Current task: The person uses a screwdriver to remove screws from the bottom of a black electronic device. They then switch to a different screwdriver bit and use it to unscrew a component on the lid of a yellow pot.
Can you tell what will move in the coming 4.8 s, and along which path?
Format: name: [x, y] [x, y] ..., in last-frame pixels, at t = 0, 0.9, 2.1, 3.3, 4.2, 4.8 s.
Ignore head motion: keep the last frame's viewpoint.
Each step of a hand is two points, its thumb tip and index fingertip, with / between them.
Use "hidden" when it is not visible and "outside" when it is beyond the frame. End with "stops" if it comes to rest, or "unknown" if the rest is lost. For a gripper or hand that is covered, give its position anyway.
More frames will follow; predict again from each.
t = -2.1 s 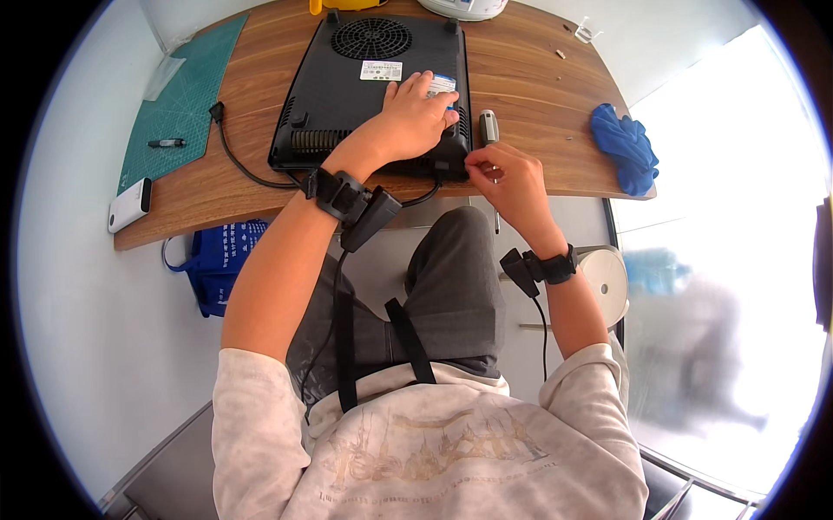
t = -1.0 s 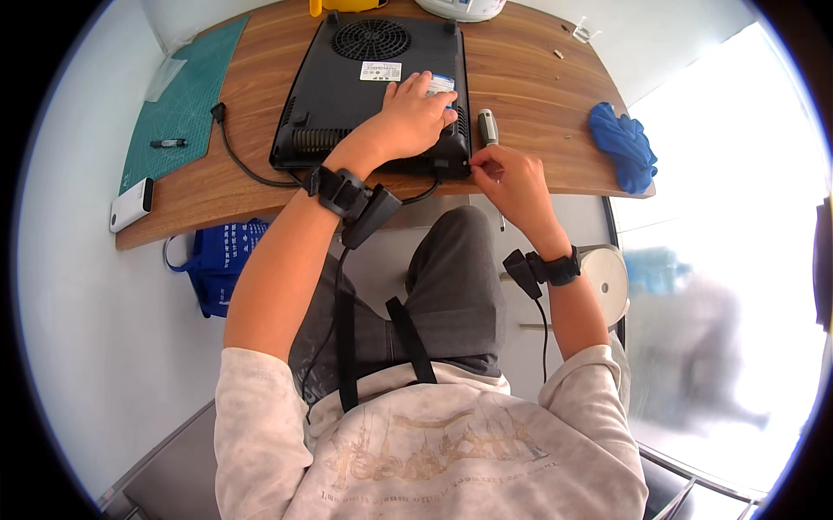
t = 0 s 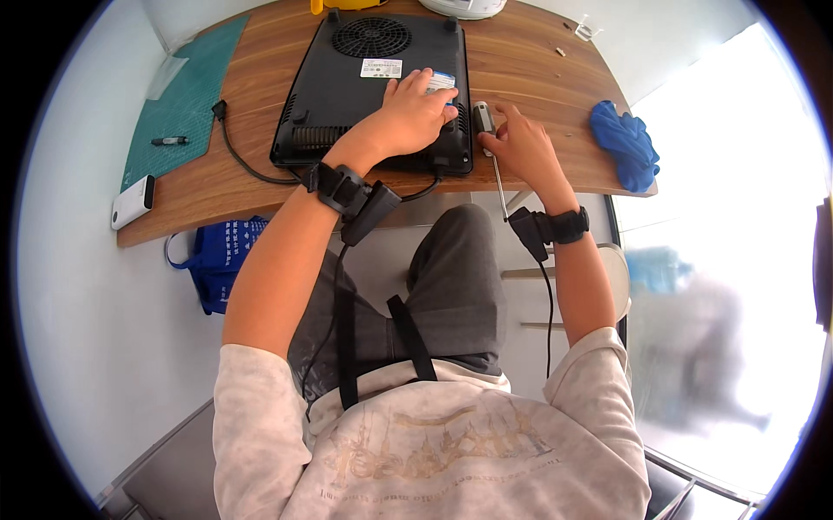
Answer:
gray and white screwdriver: [489, 135] [531, 109] [524, 134] [530, 197] [531, 164] [482, 110]
right hand: [482, 137]/[498, 115] [532, 109]/[552, 81] [519, 143]/[540, 106] [518, 205]/[555, 192] [524, 169]/[563, 142] [488, 107]/[485, 68]

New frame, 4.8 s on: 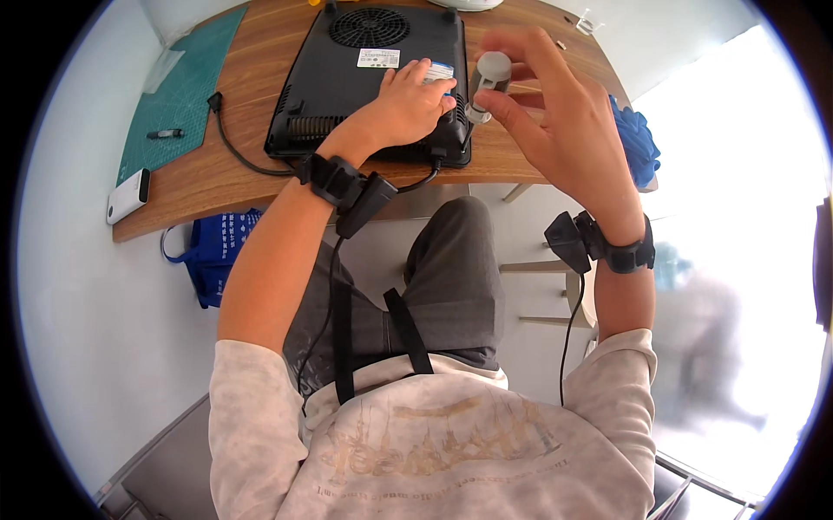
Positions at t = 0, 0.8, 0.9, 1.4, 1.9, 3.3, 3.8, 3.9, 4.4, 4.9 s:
gray and white screwdriver: [484, 99] [487, 102] [492, 101] [484, 112] [512, 98] [541, 108] [523, 108] [522, 108] [478, 107] [491, 111]
right hand: [490, 95]/[487, 55] [485, 85]/[505, 53] [486, 80]/[509, 53] [480, 99]/[473, 56] [528, 89]/[523, 53] [573, 102]/[566, 78] [552, 102]/[541, 73] [546, 103]/[539, 75] [463, 74]/[500, 70] [512, 109]/[479, 72]

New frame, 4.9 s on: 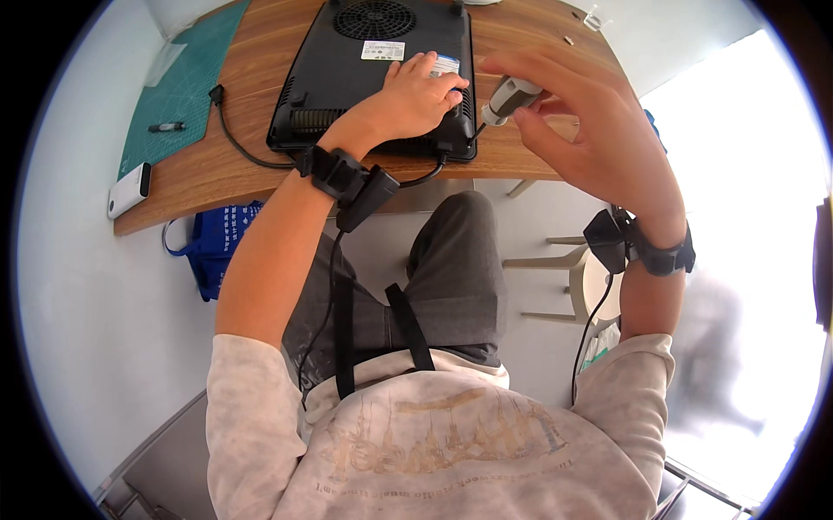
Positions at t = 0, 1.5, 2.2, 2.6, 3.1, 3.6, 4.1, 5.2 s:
gray and white screwdriver: [501, 105] [519, 89] [506, 89] [504, 88] [510, 90] [519, 104] stops
left hand: [454, 99]/[456, 83] [460, 123]/[459, 84] stops
right hand: [522, 104]/[490, 65] [540, 53]/[536, 35] [507, 42]/[525, 35] [528, 65]/[519, 34] [497, 53]/[544, 61] [521, 88]/[521, 66] [541, 100]/[537, 75] [530, 95]/[528, 77]

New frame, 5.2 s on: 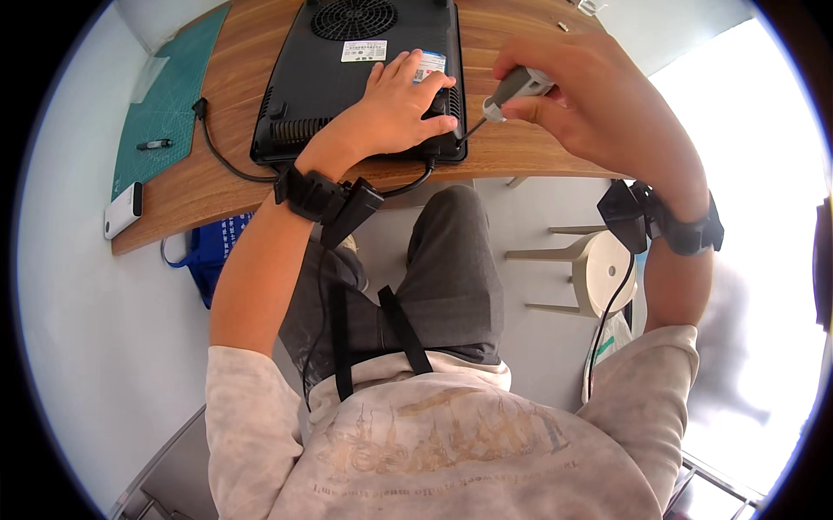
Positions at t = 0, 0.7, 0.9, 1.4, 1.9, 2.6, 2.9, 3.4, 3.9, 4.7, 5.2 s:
gray and white screwdriver: [504, 99] [525, 104] [524, 109] [520, 101] [509, 107] [508, 110] [502, 105] [481, 93] [492, 87] [496, 81] [504, 82]
left hand: [447, 121]/[444, 80] [448, 130]/[455, 86] [442, 139]/[459, 98] [444, 144]/[461, 100] unknown
right hand: [513, 93]/[510, 73] [539, 108]/[542, 83] [552, 110]/[539, 91] [544, 97]/[521, 85] [506, 95]/[531, 91] [526, 112]/[514, 85] [480, 119]/[506, 88] [465, 64]/[485, 39] [512, 81]/[500, 38] [517, 44]/[509, 29] [534, 60]/[527, 28]

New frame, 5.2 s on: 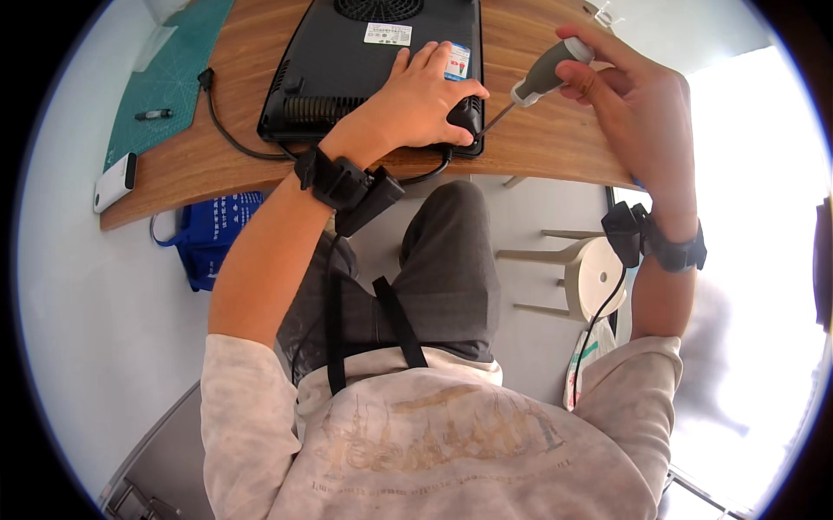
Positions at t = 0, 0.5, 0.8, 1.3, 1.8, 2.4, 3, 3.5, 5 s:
black induction cooker with power cord: [377, 62] [377, 62] [377, 62] [377, 62] [377, 62] [377, 62] [377, 58] [359, 58] [365, 58]
gray and white screwdriver: [534, 84] [533, 97] [531, 98] [536, 103] [605, 160] [613, 197] [501, 168] [501, 106] [595, 119]
left hand: [462, 136]/[480, 93] [462, 136]/[479, 93] [462, 136]/[479, 93] [465, 134]/[476, 100] [466, 105]/[463, 86] [311, 35]/[302, 28] [298, 59]/[277, 61] [310, 82]/[268, 85] [351, 151]/[340, 78]
right hand: [566, 67]/[562, 35] [533, 48]/[573, 60] [537, 68]/[544, 44] [524, 80]/[557, 76] [622, 120]/[632, 138] [611, 144]/[614, 155] [467, 157]/[485, 123] [472, 105]/[478, 81] [583, 120]/[584, 117]

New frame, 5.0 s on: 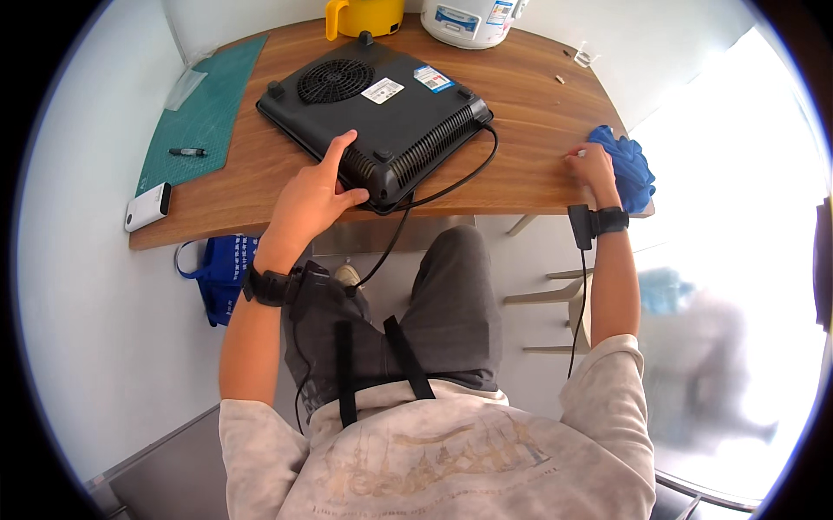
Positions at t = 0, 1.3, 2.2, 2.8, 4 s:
gray and white screwdriver: [581, 156] [451, 198] [446, 207] [447, 210] [455, 204]
left hand: [364, 196]/[354, 134] [394, 156]/[379, 149] stops
right hand: [569, 159]/[571, 156] [427, 193]/[426, 190] [426, 201]/[426, 198] [426, 203]/[417, 193] [436, 208]/[435, 193]

